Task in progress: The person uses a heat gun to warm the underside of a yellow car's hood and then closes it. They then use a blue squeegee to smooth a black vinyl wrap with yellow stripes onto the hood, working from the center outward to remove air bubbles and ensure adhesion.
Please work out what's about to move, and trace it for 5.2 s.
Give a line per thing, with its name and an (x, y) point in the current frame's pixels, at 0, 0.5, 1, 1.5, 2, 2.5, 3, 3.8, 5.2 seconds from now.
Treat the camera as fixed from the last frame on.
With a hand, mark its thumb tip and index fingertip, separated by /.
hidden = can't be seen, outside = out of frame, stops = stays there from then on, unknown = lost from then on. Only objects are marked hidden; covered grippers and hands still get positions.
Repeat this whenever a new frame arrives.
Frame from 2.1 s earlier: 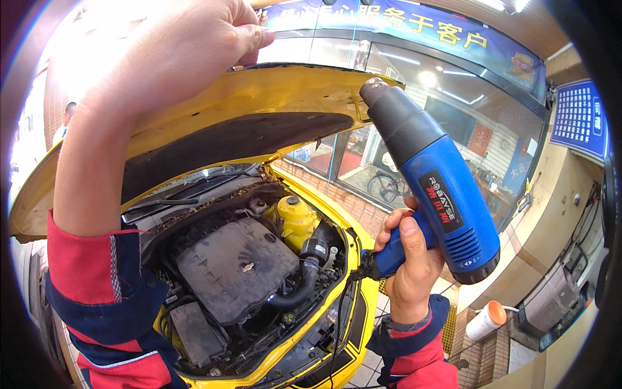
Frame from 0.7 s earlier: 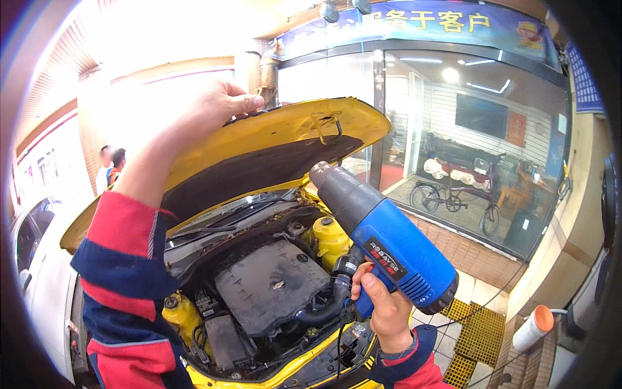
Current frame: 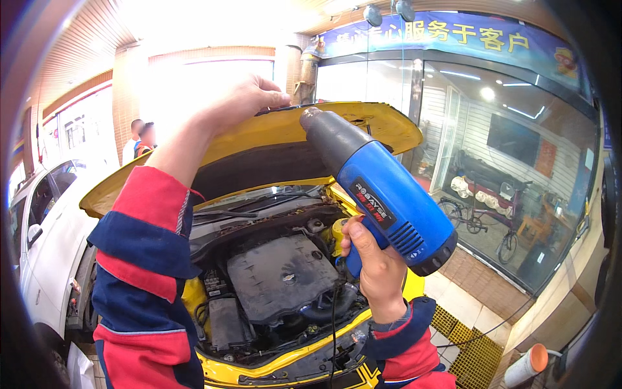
blue and black heat gun: (377, 187) (373, 186) (381, 251) (410, 287) (415, 293) (420, 297) (427, 285) (438, 178) (440, 227)
left hand: (289, 96)/(287, 107) (292, 99)/(289, 108) (306, 101)/(287, 107) (291, 111)/(285, 104) (288, 113)/(279, 105) (345, 104)/(336, 101) (346, 103)/(340, 100) (349, 97)/(342, 99) (396, 120)/(389, 116)
right hand: (353, 224)/(350, 221) (349, 221)/(347, 221) (362, 282)/(357, 283) (394, 313)/(392, 312) (398, 323)/(398, 316) (409, 321)/(406, 318) (419, 307)/(416, 307) (431, 201)/(423, 202) (443, 244)/(438, 244)

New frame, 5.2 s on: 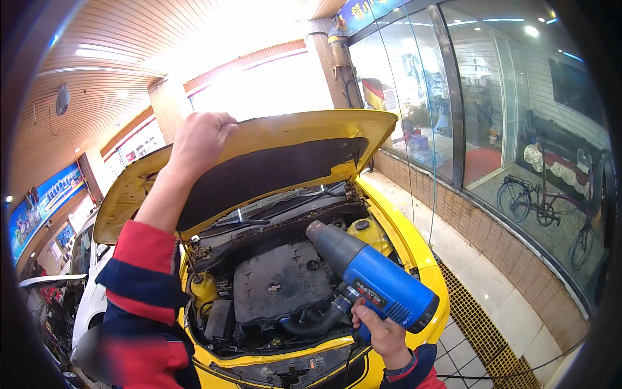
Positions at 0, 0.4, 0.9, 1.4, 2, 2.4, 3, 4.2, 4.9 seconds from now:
blue and black heat gun: (369, 275) (394, 274) (402, 274) (418, 296) (385, 315) (337, 354) (283, 384) (85, 176) (96, 167)
yellow car hood with black stripes: (258, 165) (258, 165) (258, 165) (258, 165) (258, 165) (258, 165) (258, 165) (258, 165) (243, 173)
left hand: (231, 127)/(228, 124) (268, 118)/(257, 119) (297, 114)/(291, 119) (243, 318)/(246, 318) outside outside outside (210, 376)/(213, 378) (199, 334)/(203, 336)
right hand: (358, 308)/(358, 304) (382, 308)/(382, 306) (389, 305)/(388, 305) (406, 323)/(408, 312) (376, 339)/(379, 331) (328, 377)/(337, 370) outside (98, 209)/(95, 192) (117, 187)/(117, 170)

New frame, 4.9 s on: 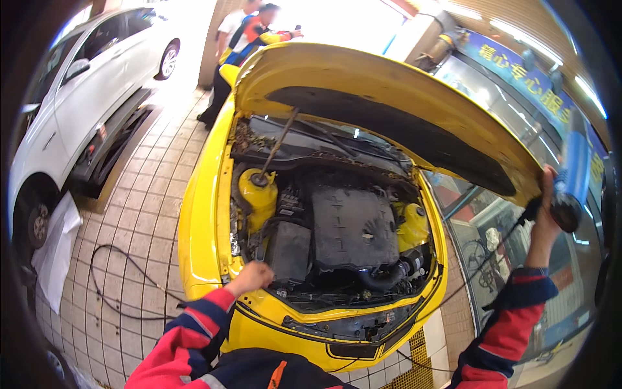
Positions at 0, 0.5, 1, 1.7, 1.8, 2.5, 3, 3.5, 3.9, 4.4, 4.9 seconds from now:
blue and black heat gun: (573, 170) (572, 216) (585, 219) (576, 190) (563, 219) (458, 299) (397, 329) (396, 373) outside outside outside
yellow car hood with black stripes: (398, 112) (401, 119) (401, 149) (392, 115) (392, 138) (403, 236) (396, 256) (371, 247) (369, 251) (383, 261) (383, 261)
dark metal prop rod: (280, 142) (283, 136) (285, 139) (320, 203) (397, 238) (407, 348) (362, 363) (313, 352) (298, 346) (290, 347) outside
left hand: (271, 275)/(271, 277) (276, 159)/(269, 153) (293, 143)/(287, 141) (296, 229)/(304, 238) (277, 243)/(304, 248) (333, 289)/(346, 279) (298, 305)/(300, 303) (275, 313)/(277, 311) (265, 310)/(266, 308) (255, 307)/(256, 308) (341, 351)/(333, 355)
right hand: (545, 173)/(553, 165) (553, 192)/(567, 179) (570, 203)/(573, 187) (548, 202)/(562, 186) (531, 211)/(546, 199) (448, 309)/(461, 304) (388, 336)/(402, 332) (385, 382)/(386, 377) outside outside outside

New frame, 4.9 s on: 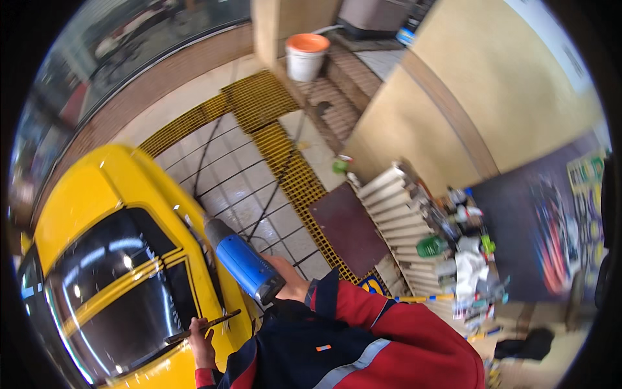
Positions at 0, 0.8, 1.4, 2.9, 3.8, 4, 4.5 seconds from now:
blue and black heat gun: (243, 260) (383, 261) (387, 229) (220, 246) (248, 238) (250, 236) (237, 224)
dark metal prop rod: (204, 327) (368, 223) (396, 214) hidden hidden hidden hidden
left hand: (192, 320)/(202, 320) (322, 239)/(318, 235) (281, 308)/(270, 303) (189, 321)/(184, 319) (108, 261)/(93, 267) (108, 261)/(93, 267) (207, 300)/(203, 297)
right hand: (255, 284)/(251, 261) (373, 280)/(377, 271) (385, 246)/(384, 238) (234, 270)/(230, 262) (258, 251)/(255, 250) (260, 248)/(257, 249) (250, 240)/(247, 237)

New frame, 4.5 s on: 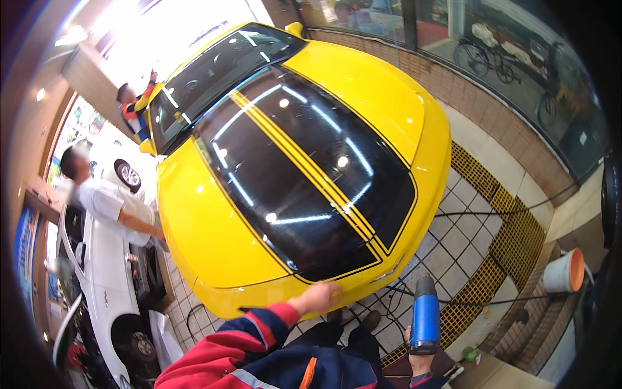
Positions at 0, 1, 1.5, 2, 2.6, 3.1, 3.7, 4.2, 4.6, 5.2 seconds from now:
blue and black heat gun: (425, 314) (255, 339) (206, 292) (195, 278) (157, 288) (159, 245) (145, 263) (136, 275) (150, 262) (144, 289)
blue plastic squeegee: hidden (171, 74) (171, 74) (171, 74) (171, 74) (171, 74) (171, 74) (171, 74) (170, 86) (169, 111)
left hand: (337, 297)/(338, 290) (242, 363)/(242, 362) (228, 338)/(231, 339) (197, 325)/(198, 327) (174, 256)/(172, 261) (148, 142)/(147, 145) (165, 94)/(161, 91) (179, 75)/(175, 72) (182, 73)/(180, 72) (165, 116)/(167, 119)
right hand: (413, 333)/(415, 326) (246, 351)/(251, 351) (200, 308)/(207, 302) (187, 291)/(194, 286) (152, 291)/(158, 289) (154, 254)/(161, 251) (153, 262)/(160, 260) (145, 271)/(148, 273) (155, 256)/(160, 261) (148, 279)/(153, 284)

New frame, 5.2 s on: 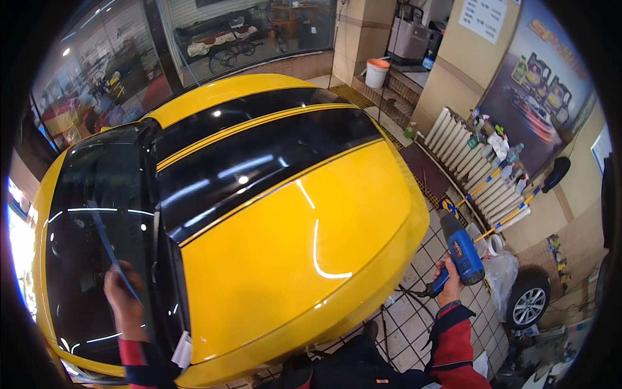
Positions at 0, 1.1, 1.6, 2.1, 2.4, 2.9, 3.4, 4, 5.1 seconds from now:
blue and black heat gun: (462, 250) (505, 168) (466, 129) (435, 111) (412, 94) (382, 82) (385, 80) (400, 91) (380, 97)
blue plastic squeegee: (112, 255) (452, 211) (443, 149) (429, 102) (409, 84) (379, 90) (355, 72) (359, 64) (299, 92)
left hand: (115, 268)/(125, 267) (455, 204)/(444, 194) (481, 149)/(468, 138) (453, 119)/(441, 113) (428, 101)/(420, 95) (398, 82)/(387, 79) (391, 76)/(387, 80) (400, 85)/(397, 88) (382, 84)/(378, 90)
right hand: (447, 259)/(445, 257) (504, 185)/(501, 181) (477, 142)/(467, 139) (454, 115)/(442, 106) (419, 99)/(413, 99) (377, 87)/(373, 88) (352, 67)/(348, 69) (358, 61)/(353, 65) (297, 89)/(290, 94)

